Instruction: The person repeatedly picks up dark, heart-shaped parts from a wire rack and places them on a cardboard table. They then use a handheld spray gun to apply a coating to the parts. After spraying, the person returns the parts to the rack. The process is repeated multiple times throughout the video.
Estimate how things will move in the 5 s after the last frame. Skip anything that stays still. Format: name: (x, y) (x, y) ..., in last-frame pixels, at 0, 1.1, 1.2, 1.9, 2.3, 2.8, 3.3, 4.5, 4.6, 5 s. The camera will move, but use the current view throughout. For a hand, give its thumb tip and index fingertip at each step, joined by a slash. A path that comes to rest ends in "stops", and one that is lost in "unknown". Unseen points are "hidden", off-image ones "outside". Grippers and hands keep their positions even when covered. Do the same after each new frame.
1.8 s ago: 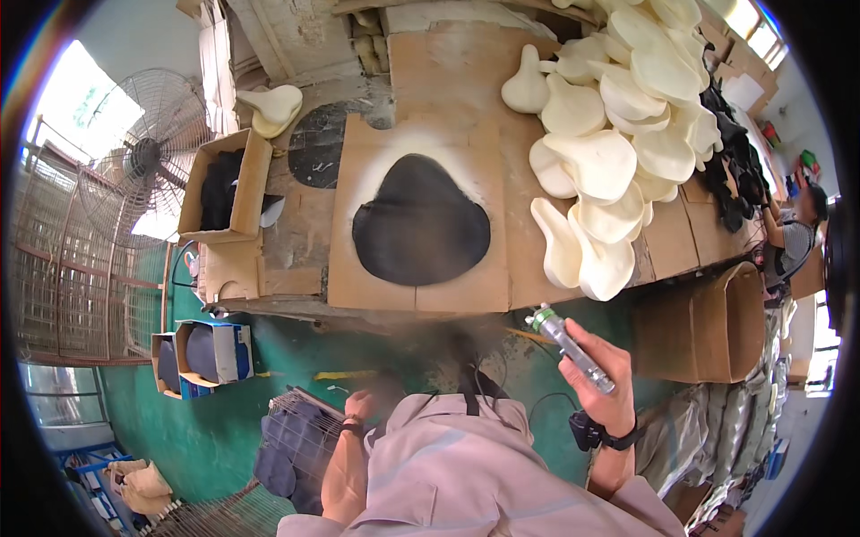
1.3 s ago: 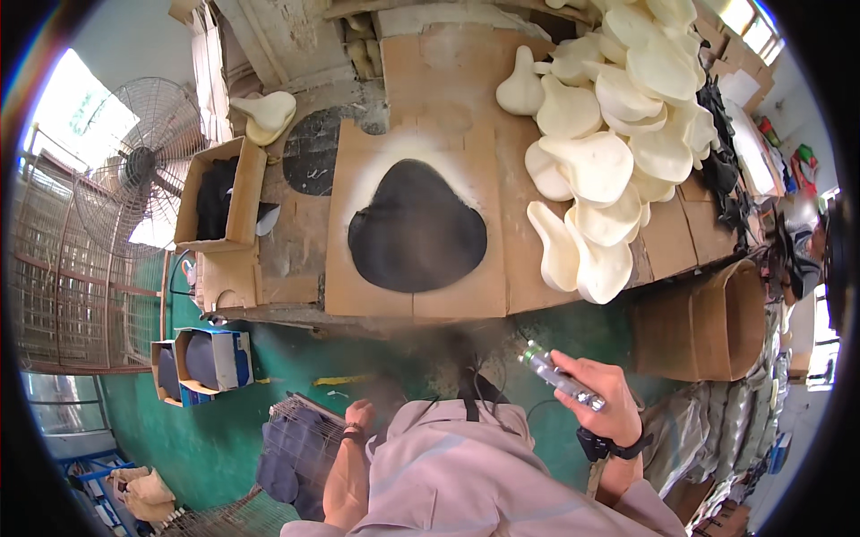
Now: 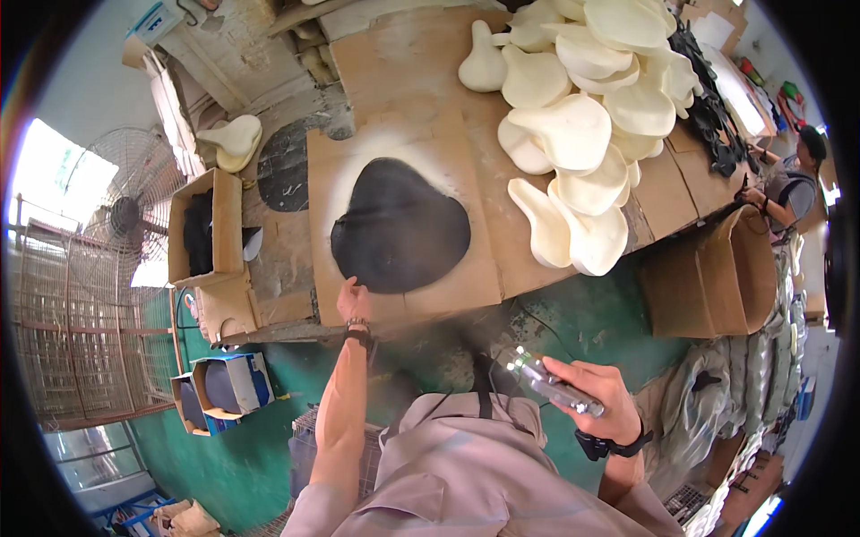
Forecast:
metal spray gun: (548, 383) (443, 250) (445, 248) (462, 276) (453, 363) (401, 430) (394, 445) (464, 363) (468, 361) (578, 381)
black saddle cover: (399, 230) (416, 184) (413, 184) (270, 374) (365, 517) outside outside hidden hidden hidden
left hand: (365, 287)/(359, 283) (353, 175)/(348, 174) (345, 170)/(341, 167) (270, 434)/(252, 414) (397, 535)/(385, 526) outside outside (459, 462)/(453, 462) (453, 460)/(448, 460) (370, 406)/(369, 402)
right hand: (563, 391)/(560, 348) (449, 260)/(444, 246) (450, 259)/(445, 246) (469, 291)/(457, 272) (467, 370)/(444, 364) (413, 433)/(405, 427) (406, 447)/(404, 444) (478, 377)/(454, 351) (484, 376)/(462, 348) (571, 395)/(576, 357)

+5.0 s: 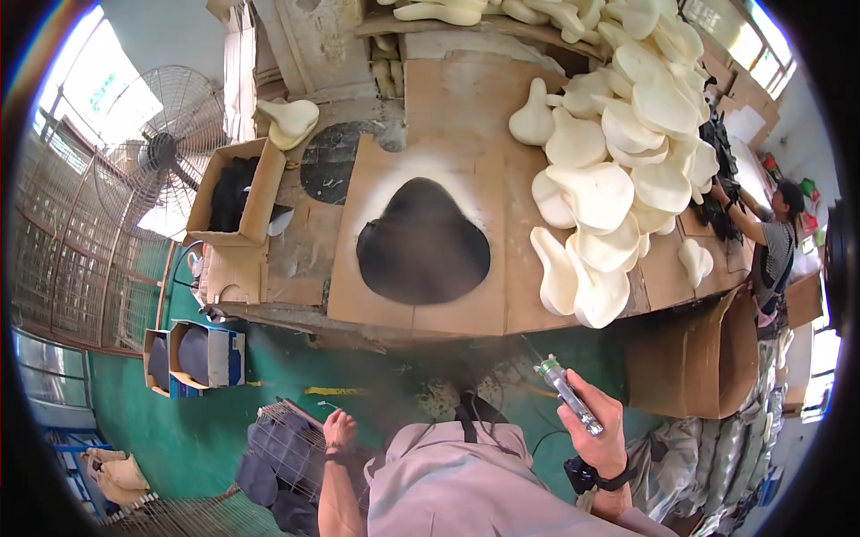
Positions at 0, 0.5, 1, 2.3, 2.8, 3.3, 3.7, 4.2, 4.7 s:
metal spray gun: (570, 396) (540, 381) (553, 396) (564, 362) (557, 385) (552, 368) (566, 392) (581, 369) (578, 392)
left hand: (343, 413)/(342, 409) (370, 446)/(365, 438) (361, 426)/(363, 419) (354, 428)/(357, 424) (355, 422)/(357, 418) (356, 417)/(359, 411) (362, 420)/(362, 413) (361, 410)/(360, 408) (353, 407)/(356, 407)
right hand: (561, 410)/(572, 373) (539, 397)/(541, 354) (549, 413)/(548, 373) (555, 381)/(562, 338) (557, 403)/(556, 360) (549, 383)/(553, 339) (563, 407)/(564, 366) (575, 385)/(584, 339) (570, 412)/(573, 367)

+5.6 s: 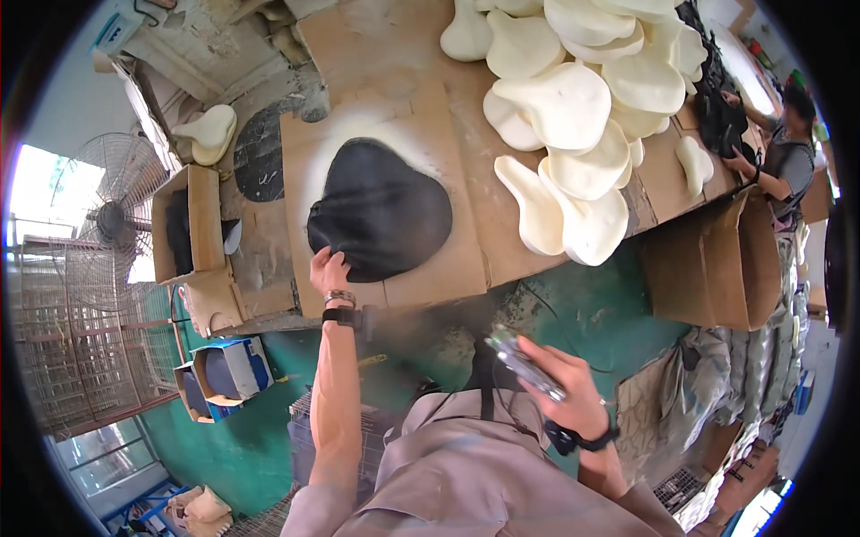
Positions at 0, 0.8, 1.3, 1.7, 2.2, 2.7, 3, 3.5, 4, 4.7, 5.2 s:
metal spray gun: (525, 365) (412, 257) (415, 252) (414, 286) (436, 349) (396, 385) (398, 392) (420, 408) (472, 368) (478, 370) (450, 317)
black saddle cover: (380, 212) (385, 181) (214, 134) (268, 412) outside outside (501, 501) (482, 492) (482, 492) (482, 492) hidden
black saddle cover: hidden hidden (372, 211) (377, 230) (406, 256) (427, 366) (427, 366) (427, 366) (427, 366) (420, 363) (393, 410)
left hand: (338, 250)/(335, 248) (322, 196)/(323, 188) (163, 203)/(163, 178) (274, 448)/(261, 436) outside outside (523, 473)/(526, 471) (521, 451)/(526, 450) (445, 383)/(443, 379) (430, 382)/(422, 382) (392, 426)/(379, 425)
right hand: (531, 382)/(523, 338) (421, 267)/(411, 260) (421, 264)/(419, 260) (423, 296)/(410, 275) (452, 351)/(435, 346) (414, 384)/(412, 377) (409, 388)/(406, 382) (430, 408)/(416, 398) (485, 365)/(461, 358) (491, 372)/(471, 357) (459, 329)/(439, 300)

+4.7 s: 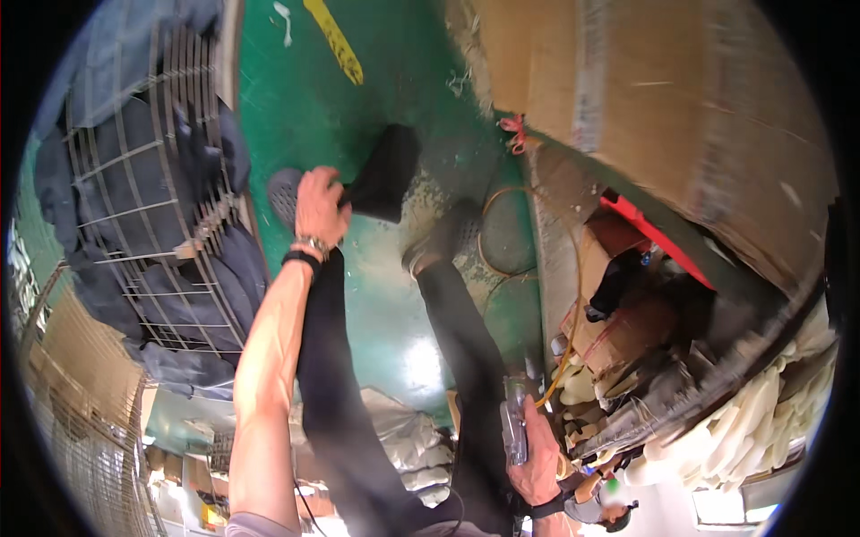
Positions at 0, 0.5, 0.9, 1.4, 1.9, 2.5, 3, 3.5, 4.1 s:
metal spray gun: (515, 419) (700, 485) (729, 375) (721, 381) stops
black saddle cover: (382, 175) (434, 434) hidden hidden hidden hidden hidden hidden hidden
black saddle cover: (805, 303) (805, 303) (805, 303) (805, 303) (805, 303) (803, 286) (827, 320) (827, 320) hidden
left hand: (344, 207)/(339, 191) (361, 472)/(310, 430) unknown
right hand: (516, 439)/(533, 396) (681, 496)/(720, 470) (715, 381)/(733, 383) (755, 416)/(737, 366) (789, 365)/(794, 345) (799, 252)/(807, 246) unknown

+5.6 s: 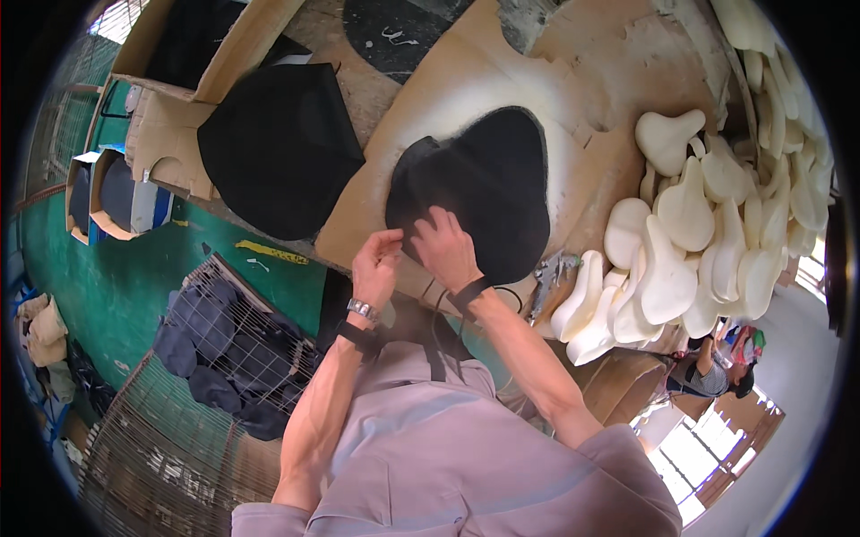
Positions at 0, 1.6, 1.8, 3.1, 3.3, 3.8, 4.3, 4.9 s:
black saddle cover: (279, 150) (279, 150) (279, 150) (310, 153) (392, 199) (490, 239) (501, 195) (476, 197)
black saddle cover: (473, 196) (485, 194) (480, 195) (493, 194) (493, 194) (493, 194) hidden hidden
left hand: (392, 256)/(398, 237) (408, 209)/(400, 207) (398, 204)/(395, 220) (254, 139)/(252, 119) (260, 186)/(274, 147) (390, 158)/(409, 147) (407, 187)/(394, 168) (390, 223)/(373, 208)
right hand: (424, 239)/(419, 224) (460, 249)/(475, 215) (456, 247)/(473, 212) (425, 243)/(455, 199) (398, 229)/(422, 183) (522, 256)/(479, 238) (528, 213)/(529, 199) (522, 223)/(531, 214)

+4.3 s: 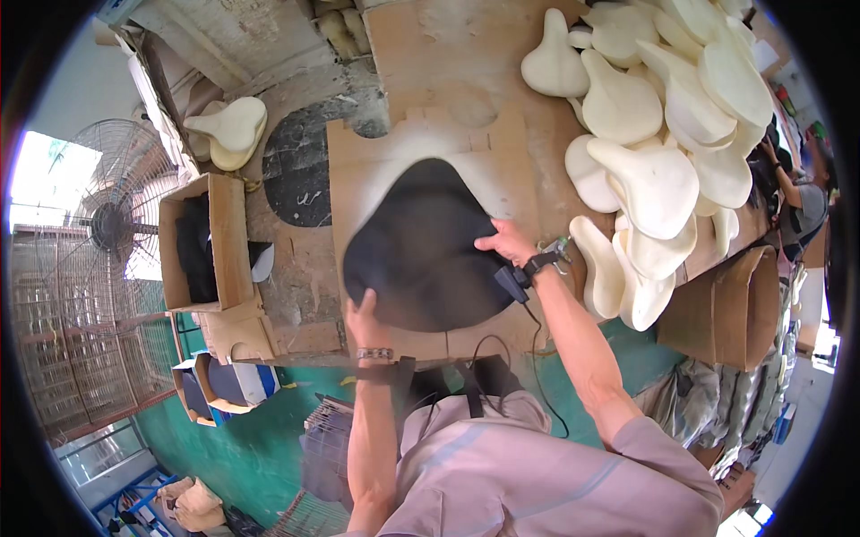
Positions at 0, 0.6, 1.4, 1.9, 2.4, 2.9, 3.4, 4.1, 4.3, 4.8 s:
metal spray gun: (558, 251) (558, 251) (543, 262) (590, 391) (569, 520) (584, 497) (605, 500) (601, 456) (606, 461) (596, 482)
left hand: (366, 290)/(357, 282) (398, 315)/(385, 311) (425, 338)/(435, 325) (415, 343)/(421, 332) (392, 441)/(395, 438) (401, 425)/(401, 419) (403, 425)/(403, 419) (400, 423)/(400, 416) (402, 423)/(402, 417) (404, 417)/(402, 410)
right hand: (475, 240)/(473, 228) (491, 247)/(498, 233) (545, 289)/(553, 277) (591, 412)/(596, 391) (561, 529)/(573, 510) (579, 511)/(590, 490) (600, 510)/(609, 485) (592, 472)/(607, 447) (605, 476)/(613, 451) (600, 500)/(600, 472)

